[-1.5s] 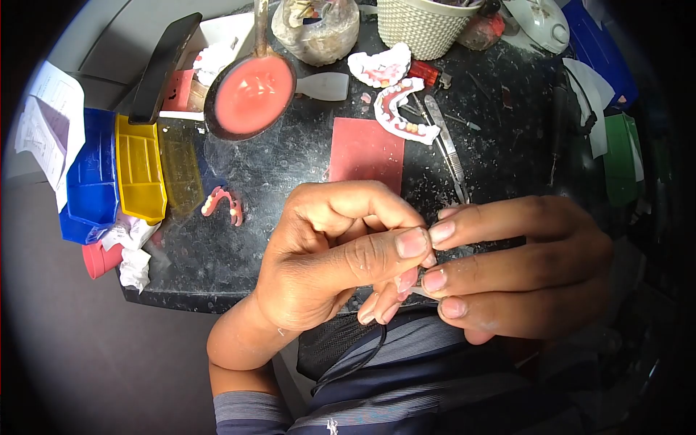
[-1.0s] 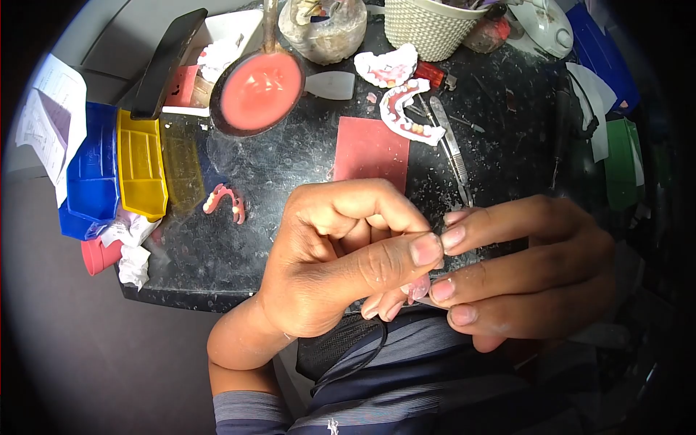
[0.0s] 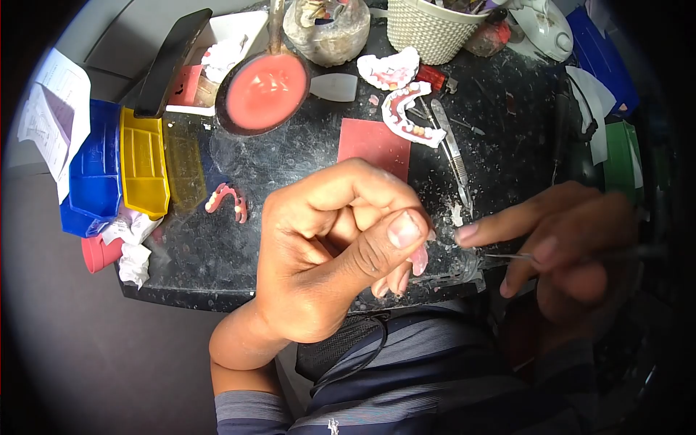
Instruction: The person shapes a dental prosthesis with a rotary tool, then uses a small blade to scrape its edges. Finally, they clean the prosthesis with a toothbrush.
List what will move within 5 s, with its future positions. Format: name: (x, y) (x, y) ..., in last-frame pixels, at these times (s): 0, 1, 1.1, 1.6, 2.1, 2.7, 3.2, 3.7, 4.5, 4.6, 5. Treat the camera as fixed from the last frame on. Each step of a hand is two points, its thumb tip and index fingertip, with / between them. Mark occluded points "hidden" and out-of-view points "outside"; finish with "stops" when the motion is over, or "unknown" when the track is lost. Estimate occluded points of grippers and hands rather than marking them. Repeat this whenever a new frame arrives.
small pink dental prosthesis: (419, 258) (422, 257) (420, 253) (425, 252) (405, 240) (411, 243) (411, 238) (407, 229) (401, 224) stops
metal scalpel: (565, 257) (517, 197) (513, 192) (491, 183) (528, 190) (511, 197) (507, 192) (494, 184) stops
left hand: (420, 221)/(408, 229) (419, 229)/(399, 220) (416, 226)/(398, 216) (417, 225)/(402, 216) (405, 212)/(387, 201) (410, 206)/(395, 211) (403, 199)/(393, 209) (395, 196)/(390, 197) (385, 180)/(390, 197) (383, 177)/(390, 197) (390, 182)/(390, 194)
right hand: (568, 323)/(531, 280) (509, 200)/(468, 221) (499, 188)/(463, 215) (471, 185)/(451, 215) (517, 191)/(487, 202) (489, 196)/(465, 208) (487, 192)/(461, 206) (473, 181)/(447, 204) (473, 180)/(443, 198) stops

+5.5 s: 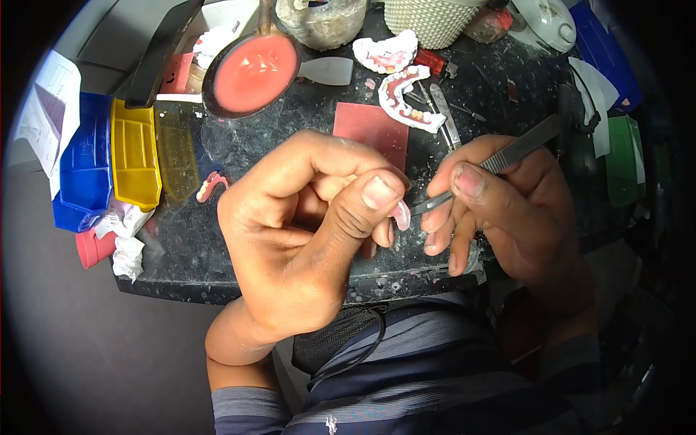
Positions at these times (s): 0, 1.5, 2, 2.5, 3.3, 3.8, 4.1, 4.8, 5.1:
small pink dental prosthesis: (401, 214) (421, 232) (427, 242) (443, 225) (450, 217) (436, 205) stops
metal scalpel: (489, 166) (574, 109) (589, 111) (582, 173) (597, 160) (588, 243) (556, 270) (533, 265) (532, 257)
left hand: (389, 179)/(385, 180) (379, 243)/(368, 192) (401, 253)/(352, 195) (425, 238)/(398, 192) (422, 230)/(424, 192) (410, 208)/(391, 180) (409, 218)/(382, 183) (413, 216)/(377, 179) (414, 213)/(380, 183)
right hand: (469, 163)/(439, 189) (571, 109)/(534, 116) (582, 120)/(546, 126) (538, 158)/(515, 136) (618, 162)/(550, 83) (572, 335)/(565, 218) (523, 290)/(541, 259) (496, 319)/(524, 252) (497, 311)/(524, 247)

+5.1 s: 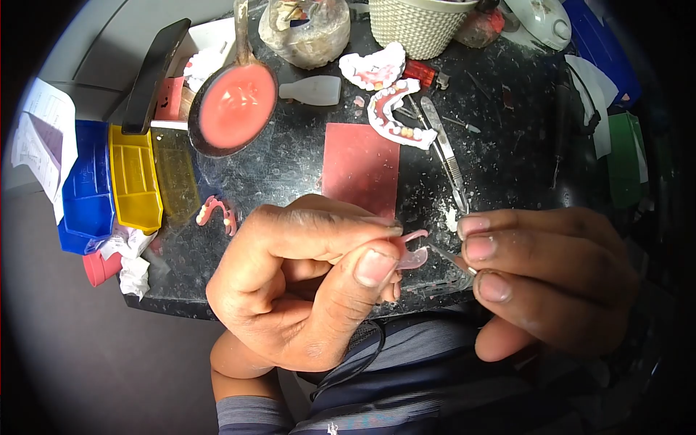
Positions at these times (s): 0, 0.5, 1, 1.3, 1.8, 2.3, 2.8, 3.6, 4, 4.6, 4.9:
small pink dental prosthesis: (410, 249) (408, 243) (407, 235) (407, 234) (393, 227) (387, 233) (388, 240) (401, 238) (407, 241) (405, 227) (384, 229)
metal scalpel: (511, 296) (512, 296) (503, 289) (496, 293) (532, 233) (613, 225) (537, 303) (496, 322) (497, 322) (486, 317) (496, 304)
left hand: (384, 261)/(355, 225) (394, 263)/(358, 236) (398, 262)/(362, 241) (403, 259)/(366, 246) (364, 243)/(334, 226) (354, 259)/(333, 211) (352, 249)/(339, 209) (393, 277)/(348, 236) (400, 267)/(366, 244) (390, 244)/(366, 231) (363, 241)/(337, 226)
right hand: (474, 346)/(502, 287) (472, 332)/(490, 265) (453, 320)/(482, 261) (452, 295)/(477, 256) (473, 216)/(473, 201) (625, 256)/(589, 194) (511, 323)/(524, 275) (452, 277)/(476, 280) (448, 281)/(472, 281) (452, 259)/(464, 259) (458, 246)/(472, 242)

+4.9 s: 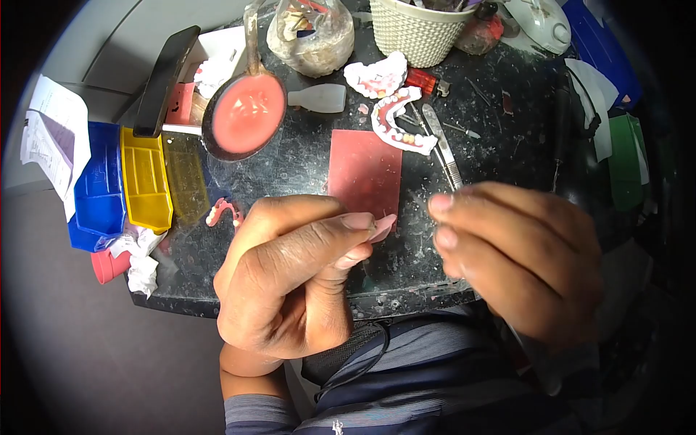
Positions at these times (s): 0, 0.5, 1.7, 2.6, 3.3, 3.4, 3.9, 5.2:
small pink dental prosthesis: (383, 227) (398, 232) (385, 234) (379, 231) (384, 224) (399, 227) (417, 242) (390, 226)
metal scalpel: (489, 299) (484, 315) (499, 298) (475, 254) (535, 231) (522, 234) (514, 253) (541, 234)
left hand: (363, 238)/(340, 225) (367, 239)/(360, 234) (363, 239)/(345, 215) (359, 233)/(344, 217) (344, 213)/(368, 195) (368, 226)/(383, 200) (429, 274)/(413, 209) (379, 231)/(368, 206)
right hand: (454, 245)/(465, 240) (440, 274)/(458, 269) (456, 283)/(479, 267) (458, 213)/(462, 204) (497, 216)/(486, 200) (482, 217)/(475, 203) (457, 243)/(481, 238) (518, 317)/(511, 204)

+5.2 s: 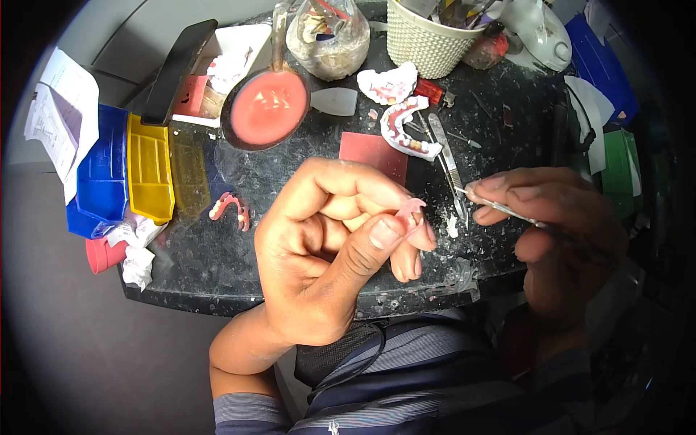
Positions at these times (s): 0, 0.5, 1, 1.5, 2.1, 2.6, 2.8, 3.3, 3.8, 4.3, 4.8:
small pink dental prosthesis: (409, 216) (415, 217) (423, 221) (427, 224) (421, 218) (417, 213) (409, 209) (418, 216) stops
metal scalpel: (542, 225) (535, 239) (524, 256) (507, 280) (502, 279) (502, 284) (508, 255) (503, 293) (502, 296) (482, 267) (550, 271)
left hand: (401, 220)/(387, 199) (401, 224)/(392, 201) (414, 242)/(407, 200) (423, 252)/(418, 202) (415, 237)/(400, 218) (408, 231)/(397, 215) (396, 224)/(389, 203) (412, 236)/(394, 213) (409, 236)/(392, 213) (401, 226)/(392, 208) (393, 221)/(403, 198)
right hand: (525, 296)/(515, 201) (516, 298)/(512, 213) (497, 308)/(503, 234) (469, 284)/(486, 252) (463, 261)/(486, 241) (461, 244)/(476, 226) (469, 221)/(481, 199) (457, 265)/(480, 245) (456, 265)/(480, 243) (457, 225)/(464, 209) (512, 306)/(494, 194)

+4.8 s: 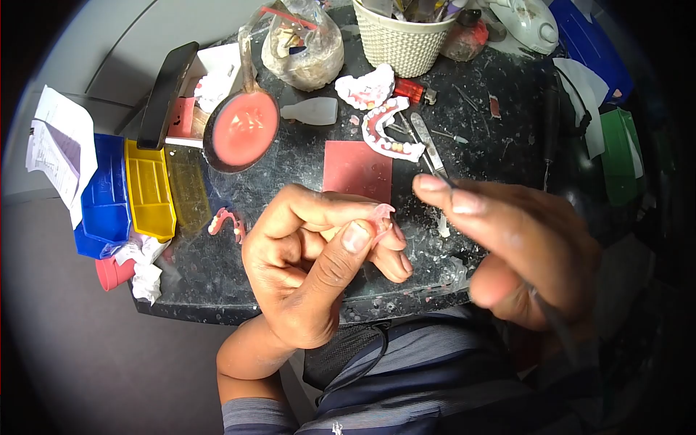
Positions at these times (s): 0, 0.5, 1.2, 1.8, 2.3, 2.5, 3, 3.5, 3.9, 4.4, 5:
small pink dental prosthesis: (380, 221) (393, 231) (396, 228) (390, 223) (381, 222) (379, 227) (387, 241) (386, 240) (375, 245) (366, 243) (374, 268)
metal scalpel: (520, 278) (512, 272) (487, 289) (499, 237) (520, 232) (507, 263) (485, 305) (479, 304) (484, 261) (506, 211) (451, 199)
left hand: (357, 232)/(368, 208) (370, 240)/(380, 218) (373, 237)/(379, 215) (372, 236)/(371, 210) (378, 242)/(358, 217) (367, 242)/(350, 216) (370, 252)/(355, 225) (367, 251)/(355, 229) (351, 249)/(341, 227) (334, 239)/(336, 217) (344, 253)/(351, 237)
right hand: (477, 317)/(456, 198) (484, 319)/(450, 172) (434, 300)/(441, 236) (442, 217)/(451, 188) (485, 283)/(480, 190) (480, 310)/(479, 223) (440, 318)/(454, 278) (433, 303)/(450, 272) (429, 246)/(445, 213) (502, 240)/(470, 197) (454, 191)/(422, 213)

